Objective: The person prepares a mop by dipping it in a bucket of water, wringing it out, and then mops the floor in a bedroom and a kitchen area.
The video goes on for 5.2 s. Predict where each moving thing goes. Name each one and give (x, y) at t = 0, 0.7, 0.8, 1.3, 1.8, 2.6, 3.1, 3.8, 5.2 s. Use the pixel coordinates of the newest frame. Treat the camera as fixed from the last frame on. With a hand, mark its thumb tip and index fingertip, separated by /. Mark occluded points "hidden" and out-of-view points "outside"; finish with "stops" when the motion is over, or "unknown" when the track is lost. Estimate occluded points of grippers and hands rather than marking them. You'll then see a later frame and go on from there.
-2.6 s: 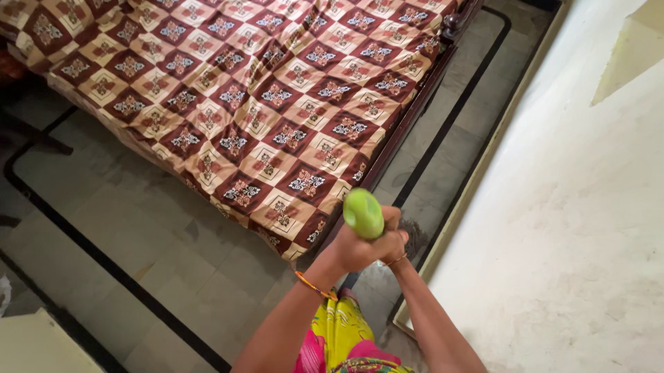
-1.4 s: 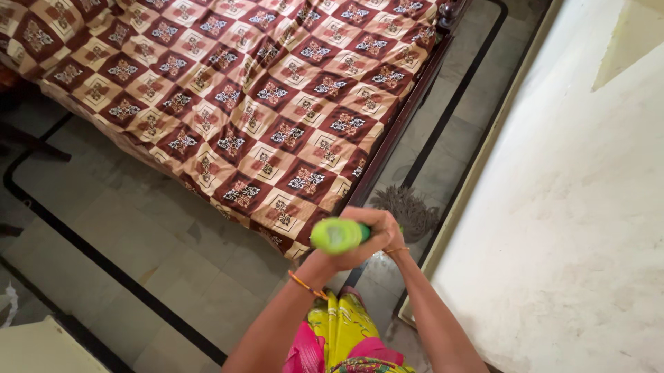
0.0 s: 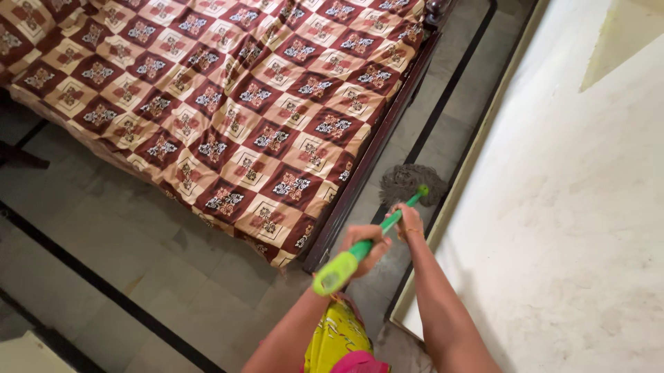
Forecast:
green-handled string mop: (391, 220) (363, 220) (356, 220) (386, 209) (394, 200) (396, 209) (401, 215) (369, 232) (374, 230)
left hand: (388, 241)/(376, 246) (366, 156)/(346, 176) (349, 162)/(330, 180) (374, 236)/(363, 236) (385, 208)/(374, 214) (402, 189)/(382, 199) (402, 226)/(393, 228) (387, 247)/(383, 244) (396, 234)/(380, 232)
right hand: (388, 212)/(392, 213) (358, 232)/(366, 240) (358, 231)/(363, 235) (384, 199)/(390, 200) (389, 197)/(397, 188) (387, 208)/(394, 210) (395, 208)/(399, 206) (371, 230)/(376, 229) (369, 207)/(372, 203)

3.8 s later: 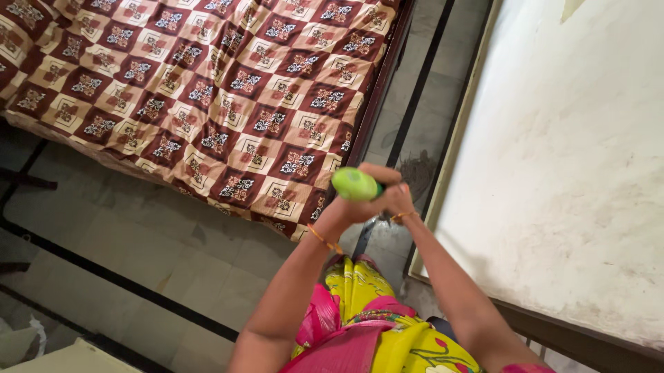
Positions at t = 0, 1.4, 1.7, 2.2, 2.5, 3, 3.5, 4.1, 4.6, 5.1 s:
green-handled string mop: (378, 190) (382, 186) (385, 162) (382, 204) (347, 225) (258, 301) (218, 371) (203, 348) (195, 308) (158, 301)
left hand: (398, 190)/(394, 190) (404, 180)/(389, 181) (406, 186)/(389, 184) (384, 201)/(361, 200) (352, 249)/(328, 256) (213, 314)/(207, 318) outside outside (209, 349)/(199, 368) (167, 331)/(169, 342)
right hand: (378, 192)/(383, 190) (373, 169)/(376, 165) (374, 163)/(380, 163) (379, 211)/(381, 200) (361, 243)/(359, 238) (287, 300)/(280, 303) (249, 350)/(242, 344) (210, 317)/(200, 315) (212, 290)/(206, 282) (194, 292)/(169, 275)

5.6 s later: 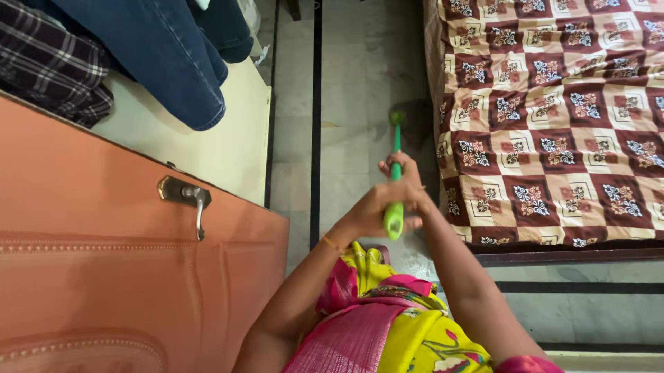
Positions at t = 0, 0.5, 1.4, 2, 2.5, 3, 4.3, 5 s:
green-handled string mop: (396, 170) (407, 132) (429, 58) (394, 1) outside outside outside outside
left hand: (418, 222)/(417, 207) (435, 169)/(420, 164) (491, 37)/(474, 41) outside outside outside outside outside
right hand: (385, 162)/(392, 163) (386, 133)/(399, 138) (400, 79)/(412, 83) (381, 27)/(386, 30) outside outside outside outside

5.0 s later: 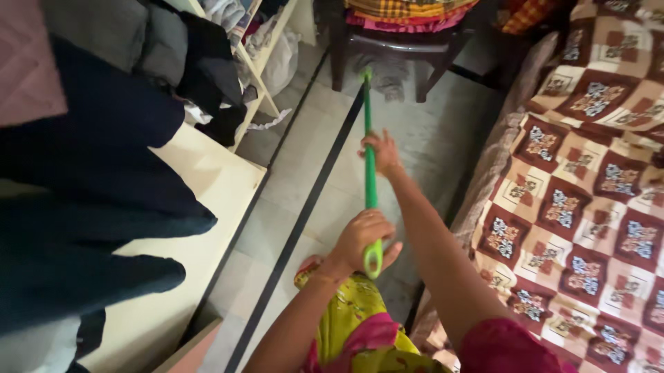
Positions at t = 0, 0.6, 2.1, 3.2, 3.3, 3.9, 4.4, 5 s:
green-handled string mop: (370, 169) (292, 309) (352, 256) outside outside outside outside outside
left hand: (398, 246)/(385, 241) outside (316, 357)/(307, 353) outside outside outside outside outside
right hand: (361, 154)/(363, 143) (303, 259)/(300, 256) (358, 224)/(361, 221) (218, 358)/(221, 357) (208, 372)/(216, 370) outside outside outside

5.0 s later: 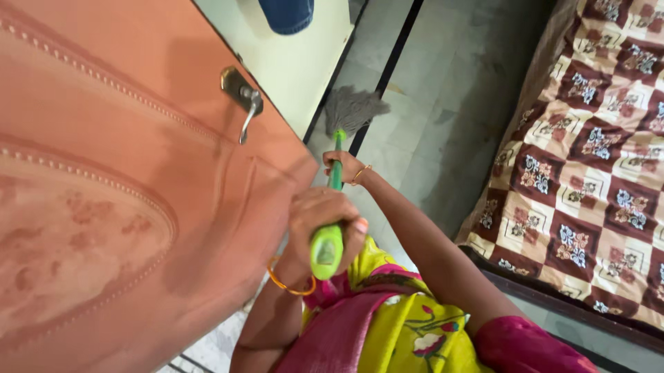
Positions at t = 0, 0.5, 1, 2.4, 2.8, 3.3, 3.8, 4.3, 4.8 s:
green-handled string mop: (336, 174) (412, 210) (402, 257) (349, 372) outside outside outside outside outside
left hand: (367, 221)/(352, 224) (416, 275)/(405, 275) (367, 350)/(358, 335) outside outside outside outside outside outside
right hand: (330, 172)/(333, 168) (406, 191)/(409, 187) (408, 231)/(409, 228) (366, 307)/(369, 306) (345, 344)/(346, 343) (270, 337)/(265, 335) outside outside outside

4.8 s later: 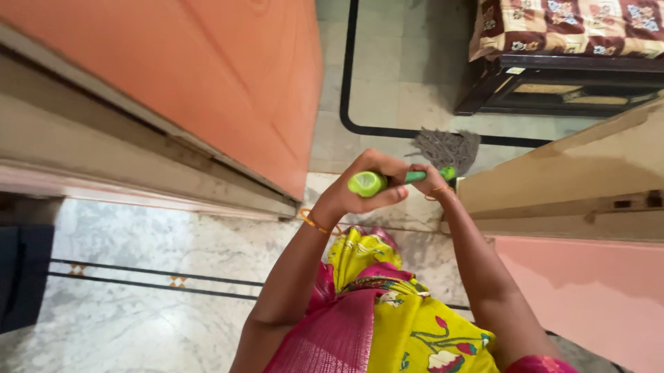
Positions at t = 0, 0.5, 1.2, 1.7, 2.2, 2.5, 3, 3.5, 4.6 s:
green-handled string mop: (415, 176) (306, 201) (376, 200) (412, 208) (403, 218) (392, 224) (388, 213) (347, 188) (406, 196)
left hand: (402, 191)/(383, 187) (304, 298)/(289, 275) (386, 276)/(369, 268) (405, 271)/(400, 264) (430, 226)/(400, 208) (393, 230)/(382, 214) (394, 200)/(373, 203) (351, 230)/(337, 230) (409, 226)/(414, 222)
right hand: (406, 177)/(407, 167) (312, 178)/(311, 183) (374, 174)/(377, 176) (410, 189)/(408, 186) (392, 210)/(397, 209) (384, 217)/(390, 213) (390, 213)/(393, 207) (350, 165)/(353, 159) (397, 186)/(403, 183)

